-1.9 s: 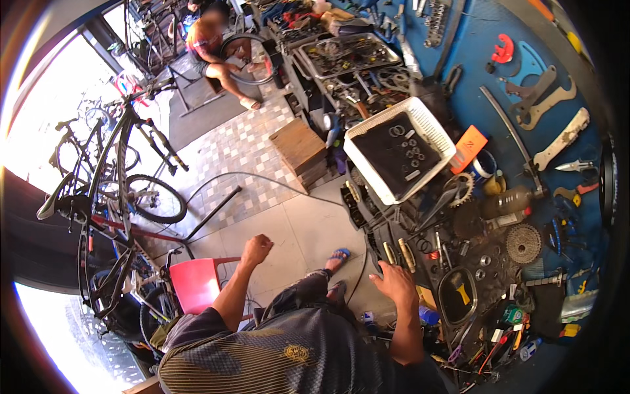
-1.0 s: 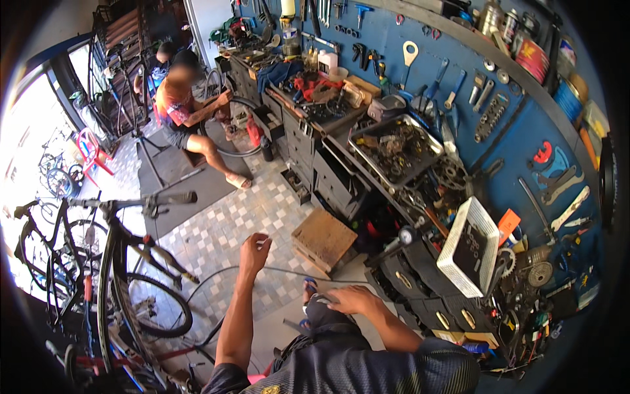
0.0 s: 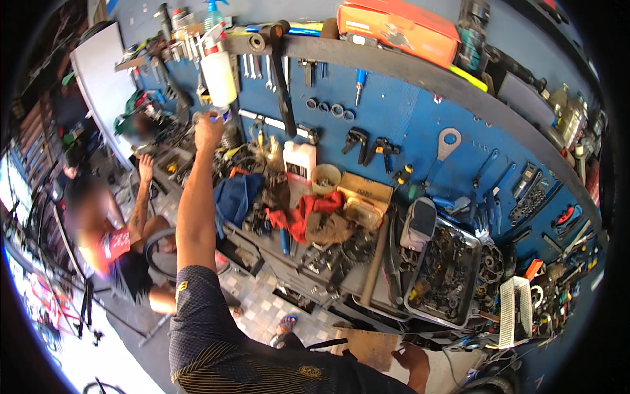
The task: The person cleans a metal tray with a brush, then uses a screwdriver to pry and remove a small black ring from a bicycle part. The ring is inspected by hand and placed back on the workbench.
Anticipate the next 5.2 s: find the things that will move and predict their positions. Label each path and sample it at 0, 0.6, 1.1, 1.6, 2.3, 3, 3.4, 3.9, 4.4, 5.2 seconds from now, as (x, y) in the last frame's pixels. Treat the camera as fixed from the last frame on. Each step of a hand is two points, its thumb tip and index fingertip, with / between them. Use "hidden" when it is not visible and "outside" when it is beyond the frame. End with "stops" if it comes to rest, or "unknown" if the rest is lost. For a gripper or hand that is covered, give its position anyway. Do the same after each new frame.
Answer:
black square funnel: hidden hidden (205, 83) (245, 172) (521, 348) (575, 262) stops
oval metal tray: (558, 344) (558, 344) (558, 344) (558, 344) (558, 344) (558, 344) (558, 344) (559, 320) (549, 322) (538, 323)
yellow-handled brush: (544, 321) (544, 321) (544, 321) (544, 321) (544, 321) (544, 321) (544, 321) (544, 321) (544, 319) (560, 316)
left hand: (220, 118)/(214, 114) (224, 96)/(219, 96) (209, 95)/(208, 95) (237, 187)/(235, 184) (495, 348)/(498, 344) (567, 262)/(568, 258) (561, 261)/(563, 256) (534, 324)/(532, 318) (526, 332)/(523, 324) (521, 330)/(519, 321)
right hand: (391, 354)/(401, 347) (349, 364)/(364, 361) (342, 366)/(357, 365) (366, 372)/(378, 368) outside outside (508, 385)/(507, 384) (542, 323)/(542, 320) (541, 323)/(543, 316) (555, 320)/(555, 315)

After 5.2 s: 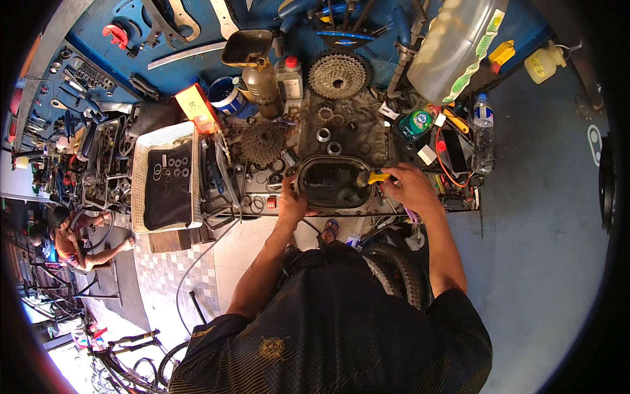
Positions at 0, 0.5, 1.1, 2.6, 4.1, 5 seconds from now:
oval metal tray: (334, 183) (315, 168) (242, 113) (201, 50) (201, 42) (207, 25)
yellow-handled brush: (377, 177) (362, 160) (302, 89) (243, 16) (189, 34) (250, 11)
left hand: (302, 195)/(295, 179) (275, 184)/(268, 160) (187, 145)/(186, 116) (160, 74)/(156, 65) (159, 60)/(151, 43) (170, 39)/(160, 12)
right hand: (387, 184)/(385, 169) (370, 168)/(373, 152) (289, 88)/(291, 83) (227, 29)/(251, 24) (181, 37)/(181, 38) (241, 20)/(246, 11)

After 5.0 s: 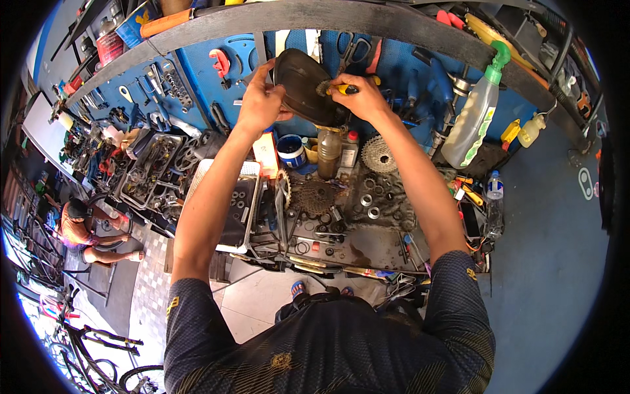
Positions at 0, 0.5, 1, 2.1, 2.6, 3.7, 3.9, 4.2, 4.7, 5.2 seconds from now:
oval metal tray: (308, 89) (319, 88) (323, 89) (321, 91) (319, 91) (252, 119) (269, 171) (297, 201) (361, 230) (384, 243)
yellow-handled brush: (340, 89) (341, 104) (341, 107) (343, 117) (354, 104) (362, 72) (342, 113) (370, 81) (414, 179) (415, 235)
left hand: (283, 89)/(275, 63) (296, 101)/(305, 67) (296, 103)/(309, 71) (293, 98)/(304, 64) (293, 99)/(306, 64) (236, 141)/(226, 122) (257, 191)/(248, 171) (281, 221)/(275, 197) (334, 243)/(332, 220) (340, 255)/(336, 234)
right hand: (331, 93)/(334, 86) (333, 103)/(337, 100) (331, 107)/(337, 106) (337, 120)/(337, 108) (344, 101)/(349, 97) (355, 75)/(358, 71) (340, 107)/(346, 110) (359, 78)/(364, 71) (408, 177)/(411, 169) (413, 238)/(414, 231)

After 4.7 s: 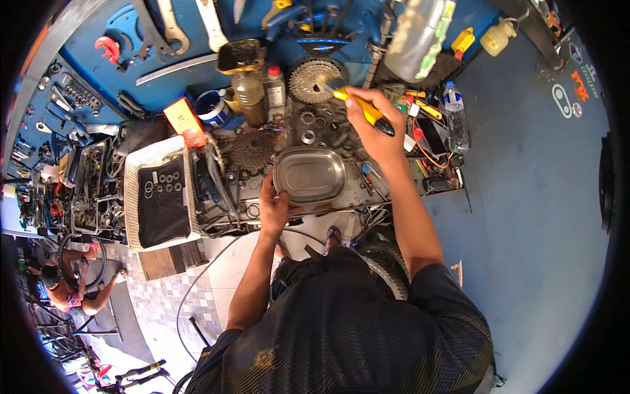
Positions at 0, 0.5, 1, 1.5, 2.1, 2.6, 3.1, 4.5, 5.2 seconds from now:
oval metal tray: (309, 176) (330, 187) (342, 182) stops
yellow-handled brush: (356, 103) (373, 165) (350, 184) (358, 188) stops
black ring-shaped bearing cup: hidden hidden (279, 162) (279, 162) (279, 162) (269, 170) (297, 169) (325, 183) (328, 178)
left hand: (286, 194)/(277, 170) (298, 204)/(286, 183) (293, 200)/(285, 189) (264, 209)/(259, 200) (249, 184)/(249, 177) (248, 182)/(250, 174) (280, 171)/(283, 170) (320, 188)/(315, 185) (312, 184)/(324, 165)
right hand: (348, 103)/(350, 93) (372, 169)/(372, 160) (353, 190)/(349, 180) (368, 195)/(369, 185) (295, 181)/(294, 177) (270, 175)/(271, 173) (306, 168)/(303, 168) (328, 185)/(332, 177) (329, 196)/(330, 191)

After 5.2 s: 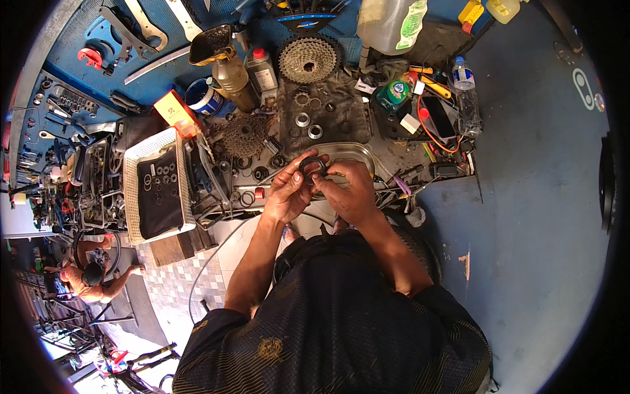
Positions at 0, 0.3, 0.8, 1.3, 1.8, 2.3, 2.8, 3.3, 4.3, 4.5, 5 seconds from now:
black ring-shaped bearing cup: (312, 167) (313, 164) (307, 166) (223, 162) (198, 173) (217, 162) (225, 145) (242, 129) (243, 138) (243, 135) (242, 129)
black and yellow screwdriver: hidden hidden hidden outside outside outside (321, 108) (296, 174) (276, 170) stops
left hand: (298, 174)/(312, 152) (299, 170)/(302, 160) (295, 173)/(301, 162) (200, 164)/(226, 163) (176, 176)/(205, 177) (197, 161)/(219, 147) (215, 141)/(231, 129) (227, 123)/(246, 113) (229, 130)/(244, 122) (229, 127)/(244, 120) (228, 120)/(244, 116)
right hand: (318, 185)/(317, 181) (320, 174)/(326, 163) (318, 169)/(313, 174) (226, 23)/(242, 6) outside outside (349, 158)/(358, 129) (307, 196)/(311, 170) (294, 193)/(290, 158) (293, 191)/(288, 155) (292, 188)/(285, 155)

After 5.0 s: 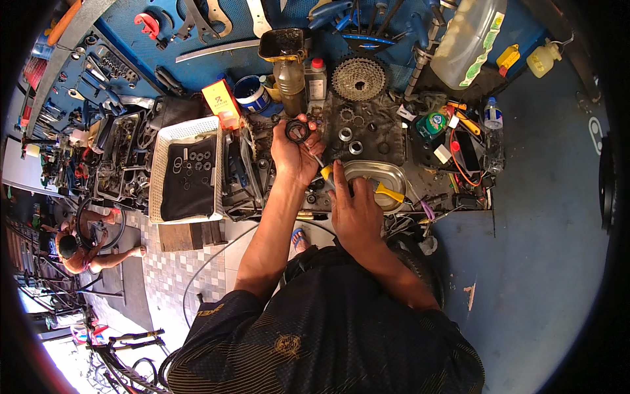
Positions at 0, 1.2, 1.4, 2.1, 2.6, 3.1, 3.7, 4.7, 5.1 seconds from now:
black ring-shaped bearing cup: (296, 131) (293, 123) (296, 122) (300, 116) (305, 112) (307, 112) (312, 120) (300, 125) (282, 132)
black and yellow screwdriver: (327, 171) (327, 170) (329, 169) (332, 168) (333, 167) (333, 170) (336, 172) (338, 174) (336, 181)
left hand: (282, 119)/(301, 119) (278, 107)/(299, 111) (280, 106)/(302, 109) (283, 98)/(306, 108) (290, 89)/(313, 103) (292, 90)/(315, 106) (296, 101)/(323, 111) (284, 98)/(308, 110) (247, 95)/(285, 119)
right hand: (335, 195)/(336, 162) (327, 193)/(332, 166) (329, 190)/(335, 168) (330, 187)/(338, 160) (329, 182)/(339, 155) (328, 184)/(335, 160) (333, 187)/(340, 164) (336, 188)/(339, 164) (338, 196)/(339, 169)

